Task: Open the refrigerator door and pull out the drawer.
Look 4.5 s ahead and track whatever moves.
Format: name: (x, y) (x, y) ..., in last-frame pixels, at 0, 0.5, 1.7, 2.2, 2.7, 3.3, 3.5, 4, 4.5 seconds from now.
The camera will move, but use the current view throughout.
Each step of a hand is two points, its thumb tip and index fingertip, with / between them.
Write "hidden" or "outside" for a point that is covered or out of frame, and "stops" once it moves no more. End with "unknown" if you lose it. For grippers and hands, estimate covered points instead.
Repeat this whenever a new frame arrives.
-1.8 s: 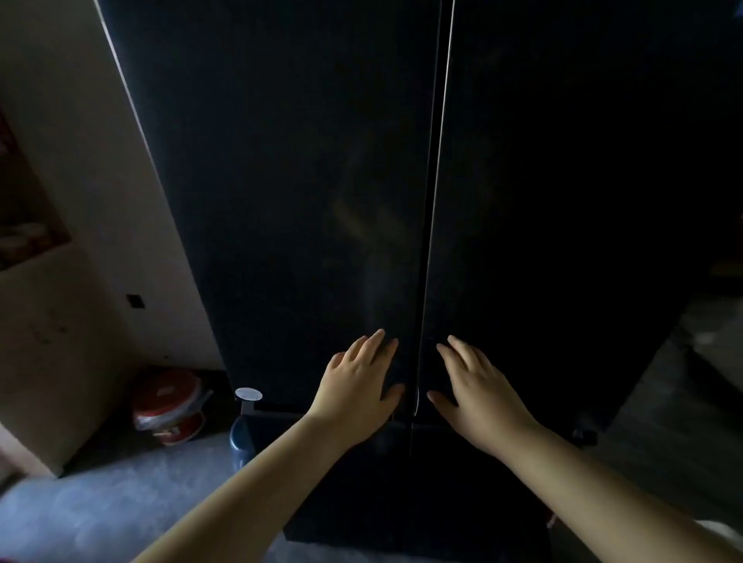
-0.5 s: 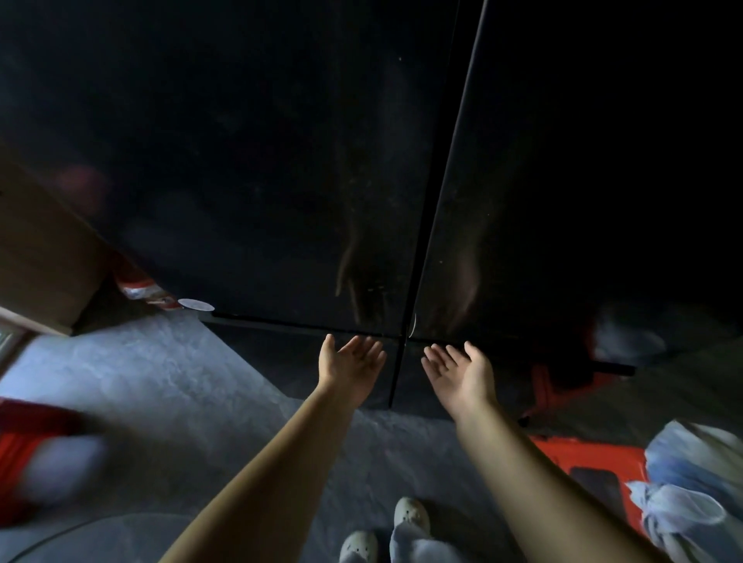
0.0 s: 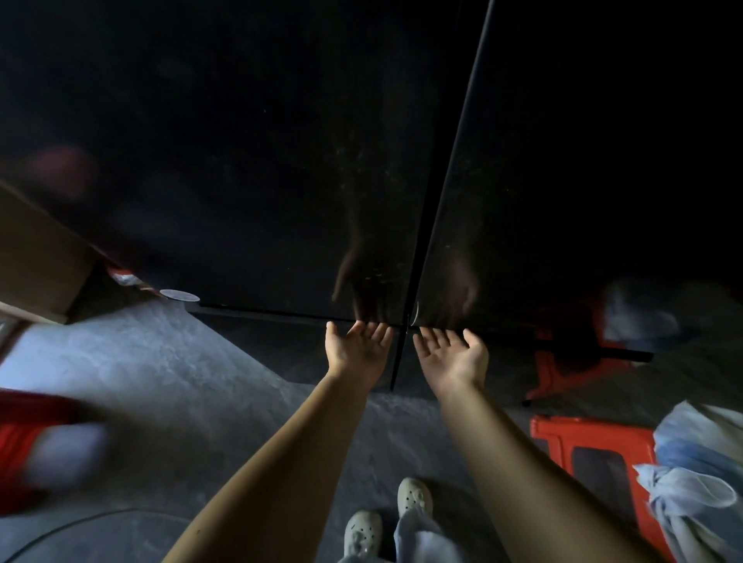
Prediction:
black refrigerator door with sticker: (238, 145) (244, 187) (229, 210) (212, 242) (154, 274) (83, 238) (80, 215) (79, 199) (59, 232)
plain black refrigerator door: (592, 163) (581, 222) (631, 271) (677, 361) (720, 373) outside outside outside (491, 423)
left hand: (336, 319)/(371, 321) (335, 320)/(373, 323) (326, 348)/(362, 351) (313, 409)/(352, 402) (314, 506)/(324, 457) (331, 520)/(358, 454) (317, 514)/(346, 450) (299, 548)/(318, 481) outside/(206, 551)
right hand: (459, 331)/(443, 331) (458, 334)/(440, 331) (463, 361)/(445, 361) (491, 442)/(451, 432) (498, 492)/(467, 478) (462, 520)/(448, 451) (466, 522)/(452, 453) (421, 551)/(416, 476) (313, 543)/(282, 474)

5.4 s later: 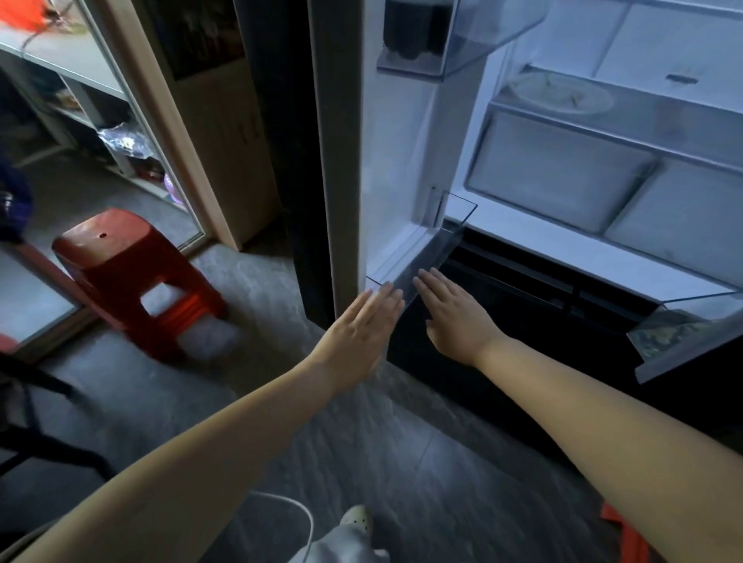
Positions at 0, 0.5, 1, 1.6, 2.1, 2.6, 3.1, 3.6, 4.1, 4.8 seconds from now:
black refrigerator door with sticker: (383, 139) (367, 120) (361, 114) (397, 205) stops
plain black refrigerator door: (702, 342) (702, 342) (702, 342) (702, 342) outside outside outside outside outside outside
left hand: (379, 341)/(393, 297) (345, 301)/(344, 259) (312, 278)/(306, 232) (423, 282)/(422, 234) (573, 318)/(590, 270) (611, 318)/(651, 283) (635, 338)/(692, 325) (670, 375)/outside (730, 436)/outside outside
right hand: (426, 318)/(417, 273) (386, 291)/(371, 244) (349, 271)/(333, 223) (471, 281)/(484, 237) (629, 316)/(647, 271) (650, 367)/(673, 340) (652, 403)/(688, 375) (673, 434)/outside outside outside

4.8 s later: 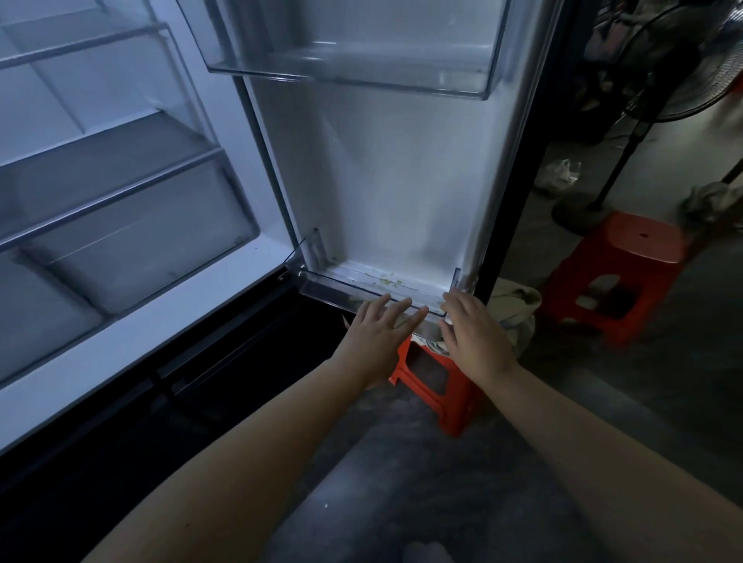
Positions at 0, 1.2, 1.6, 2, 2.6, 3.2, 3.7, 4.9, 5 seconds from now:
plain black refrigerator door: (383, 145) (394, 127) (342, 238) stops
clear-front fridge drawer: (35, 313) (35, 313) (35, 313) (35, 313) (35, 313) outside outside outside outside
clear-front fridge drawer with stains: (139, 244) (139, 244) (139, 244) (139, 244) (139, 244) (175, 229) (172, 228) (189, 247) (189, 248)
left hand: (391, 343)/(424, 300) (441, 303)/(446, 255) (282, 291)/(267, 248) (68, 288)/(35, 244) (25, 299)/outside outside outside outside/(15, 362) outside/(15, 361)
right hand: (443, 324)/(446, 306) (457, 288)/(452, 260) (322, 268)/(311, 245) (160, 266)/(134, 234) (91, 258)/(46, 222) (85, 239)/(78, 240) (91, 245)/(83, 242) (132, 301)/(123, 294) (133, 299)/(124, 292)

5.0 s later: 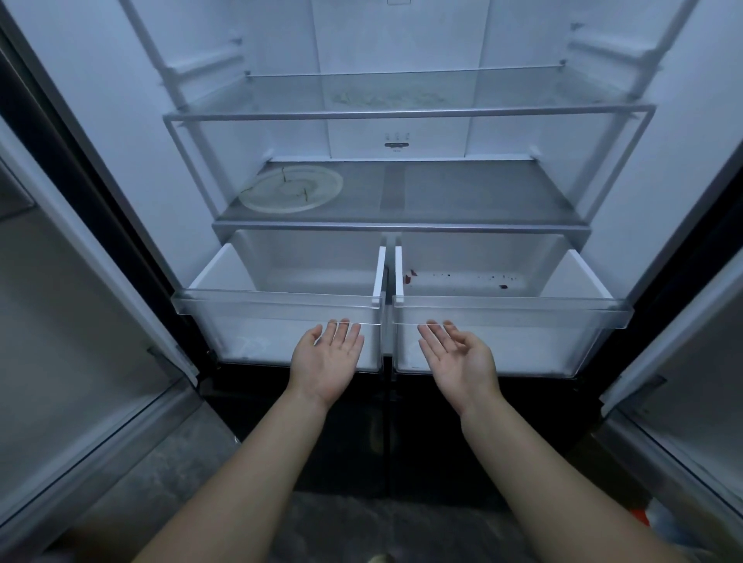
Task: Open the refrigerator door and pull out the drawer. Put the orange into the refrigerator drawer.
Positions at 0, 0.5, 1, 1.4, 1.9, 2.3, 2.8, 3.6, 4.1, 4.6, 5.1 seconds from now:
left hand: (330, 326)/(346, 319) (347, 314)/(337, 291) (353, 310)/(345, 295) (352, 312)/(344, 296) (348, 344)/(325, 305) (256, 369)/(233, 331) outside unknown
right hand: (443, 334)/(437, 320) (447, 312)/(460, 295) (438, 310)/(454, 301) (441, 313)/(456, 305) (437, 340)/(456, 299) (326, 345)/(325, 308) outside unknown

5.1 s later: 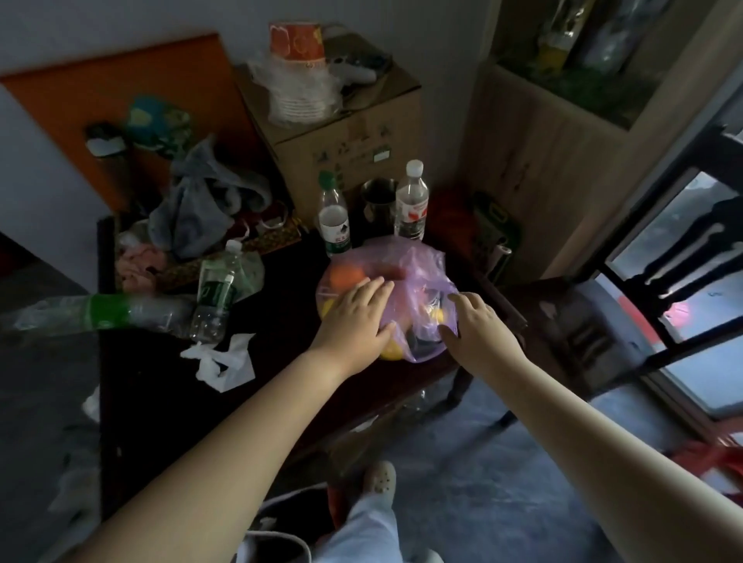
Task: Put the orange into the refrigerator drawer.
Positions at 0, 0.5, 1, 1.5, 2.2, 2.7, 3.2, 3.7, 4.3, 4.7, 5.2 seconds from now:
purple plastic bag of fruit: (389, 296) (389, 296) (391, 294) (370, 294) (373, 292) (370, 287) (381, 290) (383, 294) (390, 286) (389, 296) (389, 307)
left hand: (395, 316)/(389, 273) (410, 295)/(419, 260) (371, 301)/(379, 296) (310, 287)/(311, 286) (360, 289)/(363, 252) (358, 291)/(359, 275) (347, 312)/(352, 313) (341, 320)/(331, 327) (361, 290)/(359, 252) (361, 279)/(348, 251) (340, 268)/(334, 268)
right hand: (440, 326)/(449, 293) (441, 297)/(437, 284) (411, 303)/(403, 290) (394, 299)/(395, 266) (396, 289)/(397, 247) (387, 281)/(381, 237) (394, 297)/(395, 273) (428, 303)/(417, 273) (389, 274)/(386, 238) (408, 257)/(410, 246) (417, 266)/(420, 267)

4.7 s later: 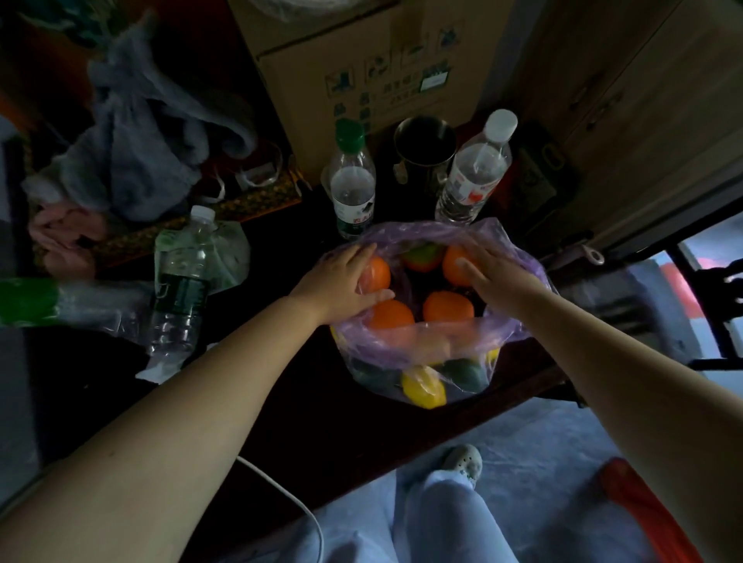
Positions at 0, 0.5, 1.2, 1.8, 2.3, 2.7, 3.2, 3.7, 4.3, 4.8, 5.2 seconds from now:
purple plastic bag of fruit: (424, 311) (423, 324) (419, 332) (412, 341) (406, 343) (406, 343) (406, 343) (406, 343) (406, 343) (406, 343) hidden
large orange: (390, 323) (390, 323) (390, 323) (390, 323) (389, 341) (391, 341) (422, 354) hidden hidden hidden hidden
orange: (448, 313) (448, 313) (448, 313) (448, 313) (443, 330) (442, 322) (490, 356) hidden hidden hidden hidden
left hand: (390, 291)/(372, 239) (359, 268)/(348, 257) (387, 391)/(374, 390) (372, 421)/(357, 419) (395, 368)/(403, 327) (391, 366)/(403, 311) (427, 388)/(441, 314) unknown
right hand: (459, 261)/(461, 237) (470, 275)/(470, 268) (481, 372)/(472, 361) (482, 414)/(481, 408) (447, 363)/(448, 326) (437, 342)/(440, 293) (476, 377)/(499, 316) unknown

